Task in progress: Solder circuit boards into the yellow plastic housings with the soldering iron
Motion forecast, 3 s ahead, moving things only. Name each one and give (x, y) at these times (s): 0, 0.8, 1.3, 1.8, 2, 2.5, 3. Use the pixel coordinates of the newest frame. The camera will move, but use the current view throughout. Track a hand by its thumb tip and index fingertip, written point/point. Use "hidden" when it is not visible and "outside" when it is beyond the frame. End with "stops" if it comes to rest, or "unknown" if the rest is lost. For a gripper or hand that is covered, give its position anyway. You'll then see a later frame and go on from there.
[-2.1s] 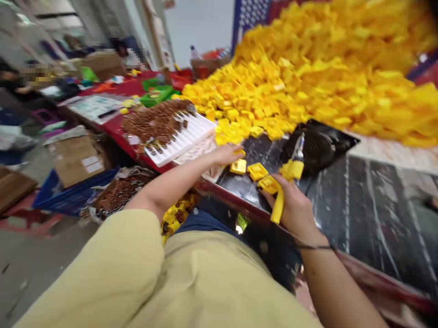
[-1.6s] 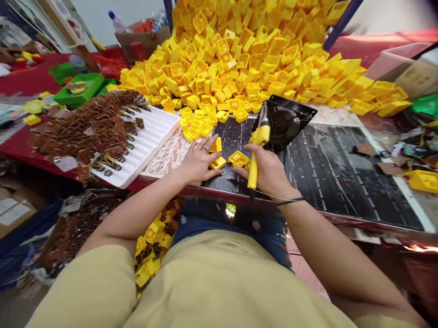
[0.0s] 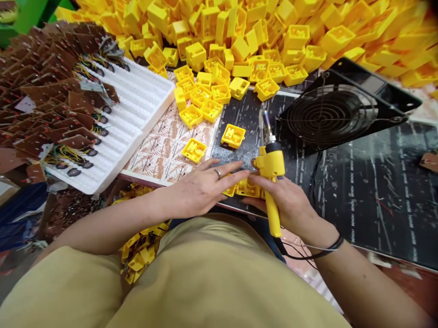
yellow soldering iron: (270, 175) (284, 141) (251, 133) (293, 144) (311, 148) (315, 169) (316, 172)
yellow plastic housing: (249, 188) (272, 193) stops
yellow plastic housing: (230, 189) (247, 187) stops
yellow plastic housing: (233, 137) (260, 157) (269, 160) (279, 163) (278, 163) (275, 165) (275, 167)
yellow plastic housing: hidden (234, 156) (237, 149) (253, 159) stops
yellow plastic housing: hidden hidden (209, 137) (230, 156) stops
yellow plastic housing: hidden hidden hidden hidden (197, 135) (202, 149) (211, 153)
yellow plastic housing: hidden hidden hidden hidden (180, 101) (180, 101) (172, 119)
left hand: (221, 187)/(239, 168) (230, 123)/(219, 118) (199, 137)/(213, 130) (217, 138)/(217, 119) (195, 142)/(200, 122) (198, 158)/(206, 134) (181, 132)/(183, 115)
right hand: (251, 202)/(254, 179) (257, 167)/(261, 146) (232, 159)/(231, 140) (266, 169)/(267, 148) (281, 173)/(285, 155) (277, 188)/(286, 167) (276, 189)/(288, 167)

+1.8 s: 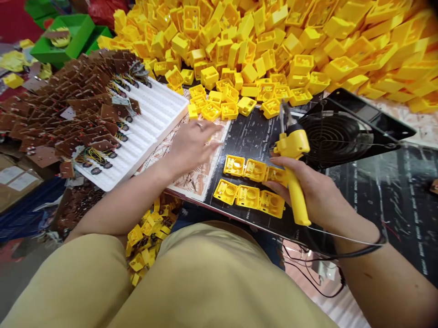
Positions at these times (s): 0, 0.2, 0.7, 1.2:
yellow soldering iron: (292, 159) (308, 165) (311, 184) (311, 186)
yellow plastic housing: hidden (204, 144) (208, 157) (216, 162)
yellow plastic housing: hidden (192, 115) (192, 115) (183, 130)
left hand: (222, 148)/(224, 132) (202, 151)/(208, 133) (204, 166)/(213, 144) (191, 141)/(193, 126)
right hand: (266, 181)/(268, 161) (280, 186)/(284, 169) (276, 199)/(283, 180) (276, 201)/(285, 180)

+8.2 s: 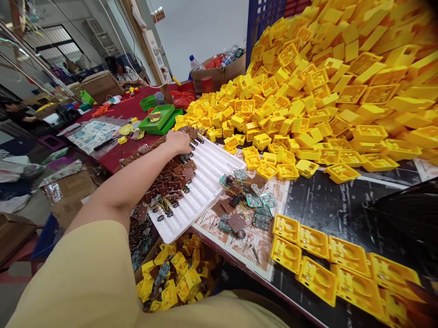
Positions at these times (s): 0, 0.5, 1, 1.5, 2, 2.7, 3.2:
left hand: (199, 145)/(190, 145) (229, 162)/(223, 167) (276, 273)/(263, 255) (255, 242)/(255, 240) (270, 246)/(270, 245) (270, 242)/(270, 243) (267, 245)/(267, 246)

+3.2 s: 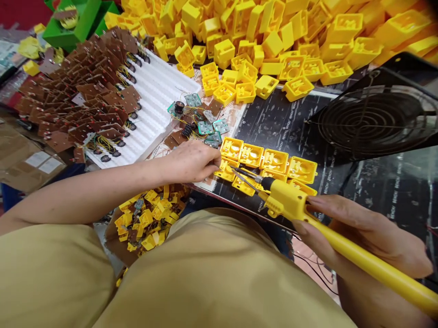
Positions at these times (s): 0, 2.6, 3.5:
yellow soldering iron: (305, 214) (335, 200) (292, 210)
right hand: (289, 217)/(306, 198) (345, 207)/(364, 185) (279, 208)/(299, 190)

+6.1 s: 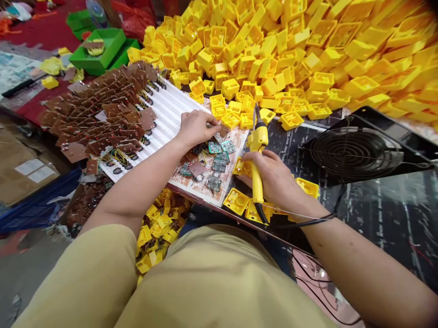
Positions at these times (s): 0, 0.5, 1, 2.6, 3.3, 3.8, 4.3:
yellow soldering iron: (257, 153) (319, 167) hidden (330, 198) (322, 199) (295, 195) (313, 197)
left hand: (218, 128)/(216, 128) (218, 114)/(216, 116) (232, 163)/(233, 166) (222, 146)/(216, 143) (236, 158)/(235, 159) (234, 159)/(232, 162) (236, 159)/(232, 162)
right hand: (237, 173)/(238, 162) (280, 180)/(283, 175) unknown

